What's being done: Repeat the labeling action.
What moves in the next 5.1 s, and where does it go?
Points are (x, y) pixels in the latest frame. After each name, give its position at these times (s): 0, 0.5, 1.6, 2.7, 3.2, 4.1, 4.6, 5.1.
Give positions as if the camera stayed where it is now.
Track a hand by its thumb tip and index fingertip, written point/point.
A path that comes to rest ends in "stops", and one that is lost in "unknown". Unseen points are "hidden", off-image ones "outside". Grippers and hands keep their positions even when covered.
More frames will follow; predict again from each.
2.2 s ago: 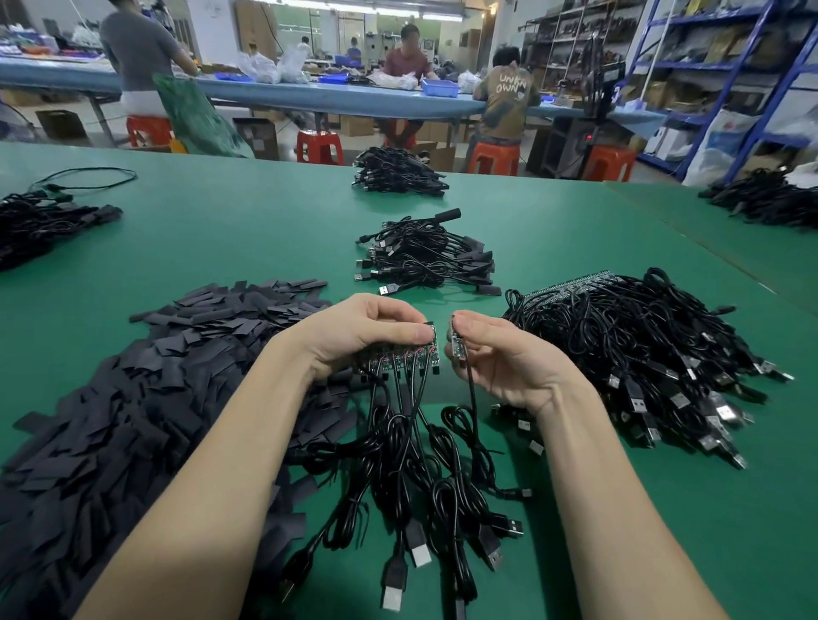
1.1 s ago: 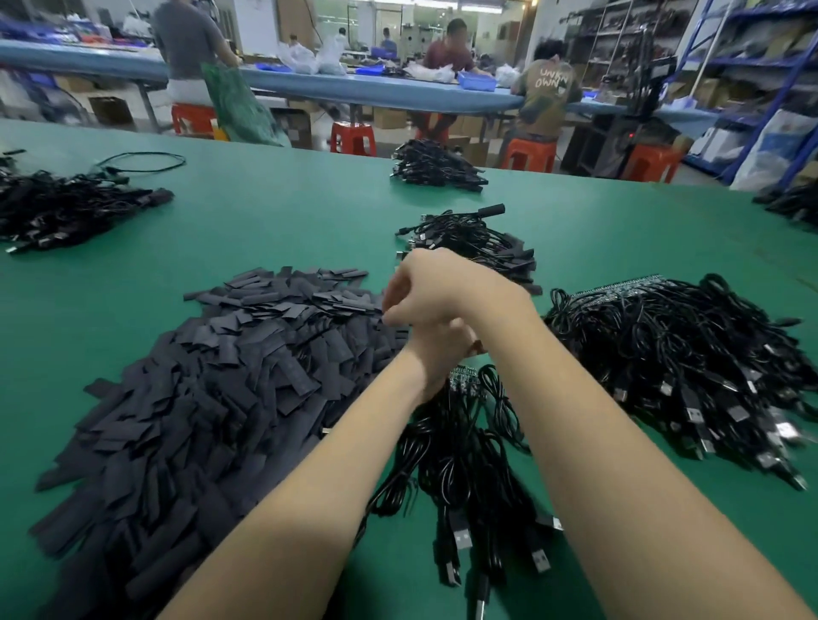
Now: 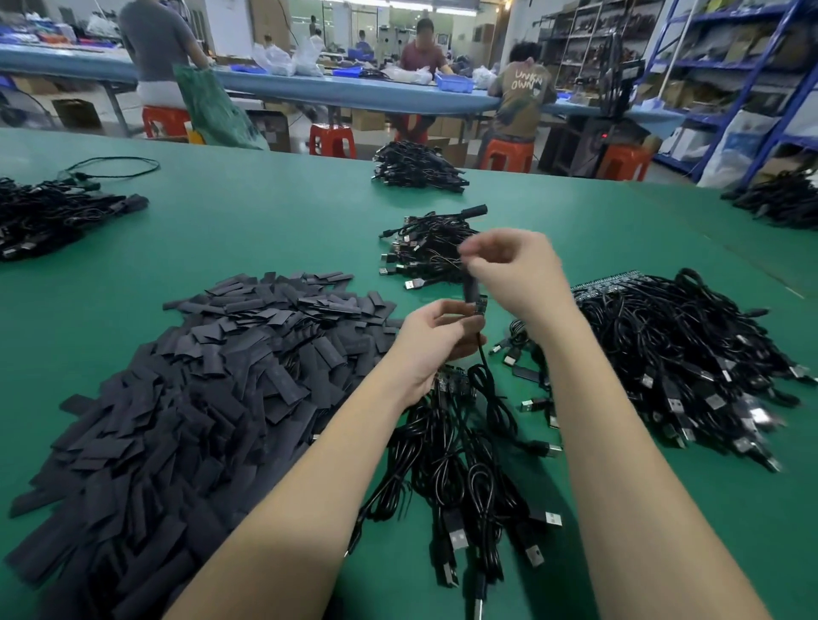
black heat-shrink sleeve: (472, 286) (496, 314) (527, 283) (530, 303) (528, 307) (525, 307) (522, 310) (519, 312)
left hand: (481, 323)/(476, 314) (481, 314)/(477, 305) (483, 321)/(487, 309) (493, 336)/(505, 325) (500, 336)/(489, 322) (505, 330)/(497, 323) (499, 333)/(505, 320) (499, 342)/(502, 330)
right hand: (470, 261)/(456, 251) (507, 305)/(511, 297) (524, 291)/(523, 273) (531, 312)/(528, 294) (526, 314)/(524, 298) (519, 310)/(512, 306) (518, 307)/(515, 308) (509, 312)/(507, 317)

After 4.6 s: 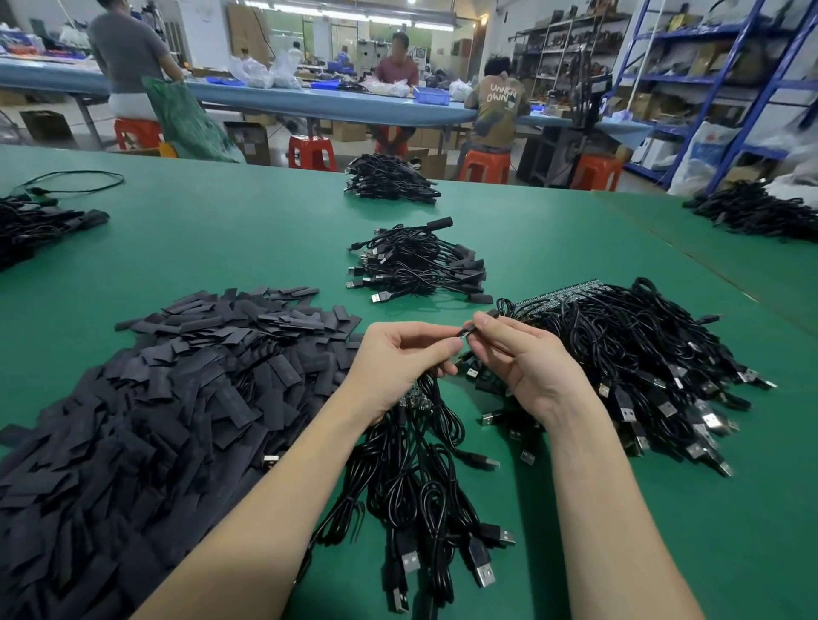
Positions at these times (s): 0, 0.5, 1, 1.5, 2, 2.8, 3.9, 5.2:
black USB cable with small circuit board: (444, 417) (442, 419) (438, 417) (438, 419) (441, 412) (442, 399) (443, 398) (442, 277)
black heat-shrink sleeve: (479, 323) (478, 325) (478, 325) (477, 326) (472, 324) (451, 316) (452, 314) hidden
left hand: (458, 347)/(463, 333) (458, 355)/(462, 343) (459, 348)/(462, 338) (460, 353)/(461, 344) (461, 347)/(455, 335) (450, 329)/(444, 323) (445, 328)/(438, 322) (421, 275)/(423, 269)
right hand: (475, 321)/(472, 322) (468, 325)/(467, 330) (474, 321)/(471, 321) (471, 328)/(462, 327) (469, 324)/(458, 317) (453, 307)/(458, 286) (453, 302)/(460, 288) (416, 333)/(407, 344)

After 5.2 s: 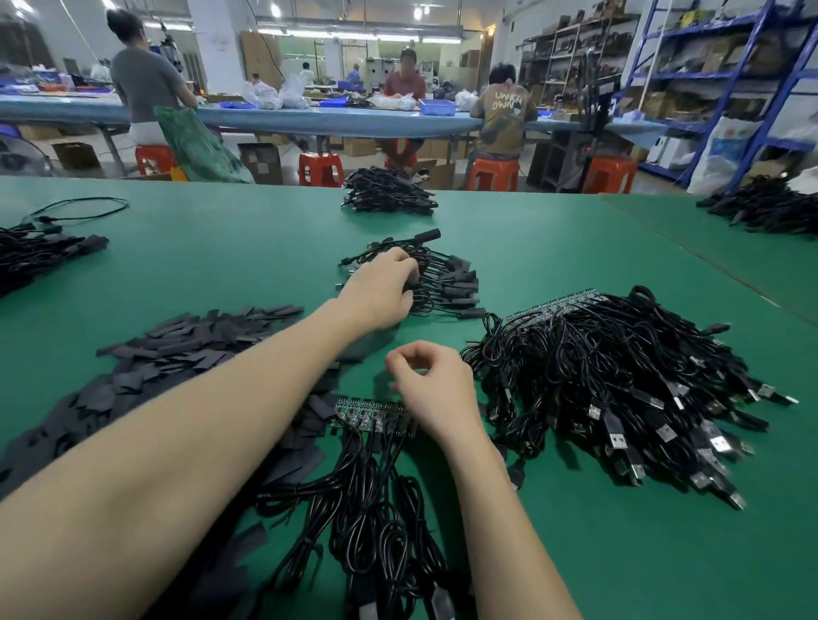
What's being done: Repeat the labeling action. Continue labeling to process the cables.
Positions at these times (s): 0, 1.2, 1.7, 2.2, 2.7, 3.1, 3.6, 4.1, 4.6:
bunch of black USB cables on circuit board strip: (368, 509) (361, 502) (356, 501) (367, 487) (379, 504) stops
black USB cable with small circuit board: hidden (406, 489) (411, 487) (404, 456) (383, 444) (358, 472) (358, 472) (357, 472) (366, 457)
black heat-shrink sleeve: hidden hidden hidden hidden hidden hidden hidden (358, 311) (450, 357)
left hand: (406, 290)/(409, 283) (400, 385)/(402, 366) (395, 370)/(399, 356) (406, 382)/(399, 354) (422, 346)/(427, 343) (433, 367)/(434, 372) unknown
right hand: (394, 352)/(385, 364) (403, 375)/(407, 370) (400, 362)/(392, 361) (409, 338)/(411, 321) (412, 322)/(420, 320) (374, 317)/(376, 325) (296, 384)/(310, 366) (368, 317)/(361, 305) (460, 356)/(446, 344)

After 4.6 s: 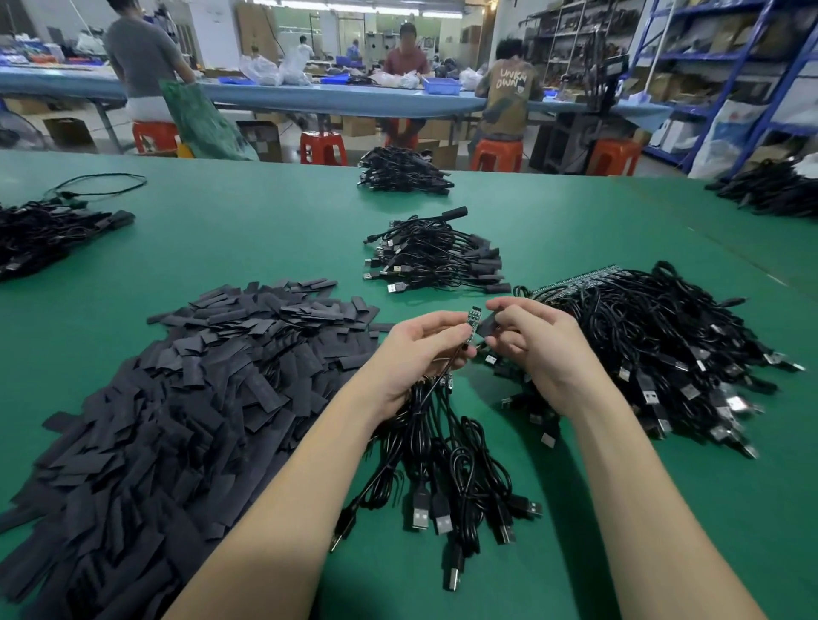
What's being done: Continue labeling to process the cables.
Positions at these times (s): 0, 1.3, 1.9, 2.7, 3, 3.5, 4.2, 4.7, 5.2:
black USB cable with small circuit board: (412, 415) (397, 424) (380, 421) (361, 426) (359, 426) (359, 427) (361, 428) (383, 420) (388, 416)
black heat-shrink sleeve: (488, 325) (502, 299) (498, 306) (495, 318) (493, 318) (494, 308) (480, 313) (488, 309) (491, 314)
left hand: (468, 331)/(473, 323) (472, 335)/(463, 327) (472, 342)/(461, 329) (463, 352)/(453, 334) (462, 352)/(452, 332) (456, 342)/(447, 327) (460, 324)/(445, 322) (463, 324)/(462, 317) (463, 333)/(466, 325)
right hand: (497, 324)/(485, 313) (494, 298)/(496, 284) (490, 306)/(490, 294) (493, 323)/(484, 303) (492, 322)/(483, 301) (489, 312)/(484, 293) (472, 311)/(470, 307) (478, 311)/(478, 307) (484, 314)/(482, 309)

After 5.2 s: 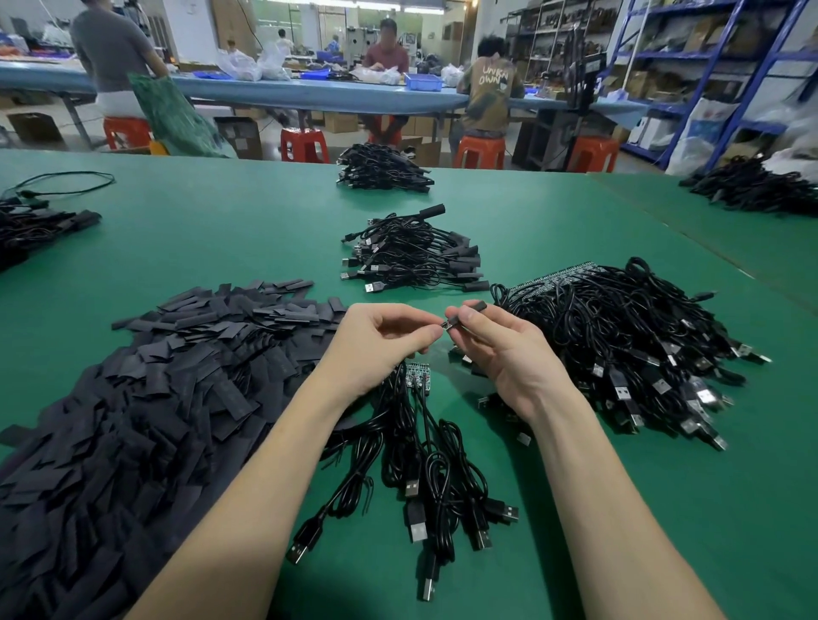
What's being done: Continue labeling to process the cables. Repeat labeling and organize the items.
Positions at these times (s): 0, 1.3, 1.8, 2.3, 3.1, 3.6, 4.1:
black USB cable with small circuit board: (364, 419) (371, 416) (369, 412) (375, 404) (416, 259) (429, 266) hidden
black heat-shrink sleeve: (467, 313) (446, 310) (449, 304) (462, 287) hidden hidden hidden
left hand: (439, 333)/(442, 325) (438, 328)/(436, 316) (439, 327)/(435, 319) (457, 334)/(441, 327) (412, 237)/(412, 229) (428, 278)/(415, 262) (415, 331)/(404, 331)
right hand: (460, 313)/(458, 308) (445, 299)/(449, 280) (444, 302)/(449, 283) (461, 281)/(467, 265) (415, 344)/(418, 344) (421, 340)/(420, 343) (397, 391)/(415, 359)

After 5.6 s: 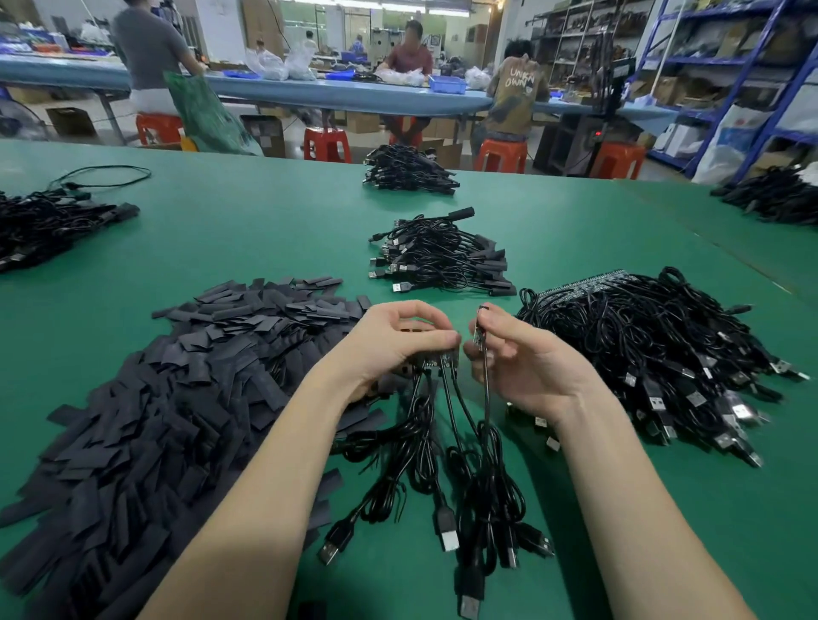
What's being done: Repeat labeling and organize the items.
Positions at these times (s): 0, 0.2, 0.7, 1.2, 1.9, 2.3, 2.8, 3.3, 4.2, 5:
bunch of black USB cables on circuit board strip: (422, 441) (433, 456) stops
black USB cable with small circuit board: (489, 441) (468, 441) (446, 430) (443, 456) (435, 427) (434, 426) (434, 426) (436, 428) (448, 425) (446, 427)
black heat-shrink sleeve: hidden hidden hidden hidden (479, 327) (499, 297) (500, 296) (496, 297) (505, 308) (503, 318)
left hand: (459, 345)/(450, 330) (453, 313)/(452, 309) (439, 323)/(436, 312) (428, 330)/(421, 316) (454, 326)/(458, 320) (456, 326)/(467, 325) (455, 325)/(466, 324) (459, 330)/(468, 326) (474, 329)/(474, 322) (477, 339)/(478, 330)
right hand: (469, 320)/(477, 314) (463, 302)/(470, 294) (437, 309)/(441, 313) (388, 377)/(379, 370) (476, 306)/(484, 317) (496, 295)/(490, 284) (494, 295)/(494, 285) (489, 298)/(489, 283) (496, 304)/(491, 302) (494, 314)/(487, 310)

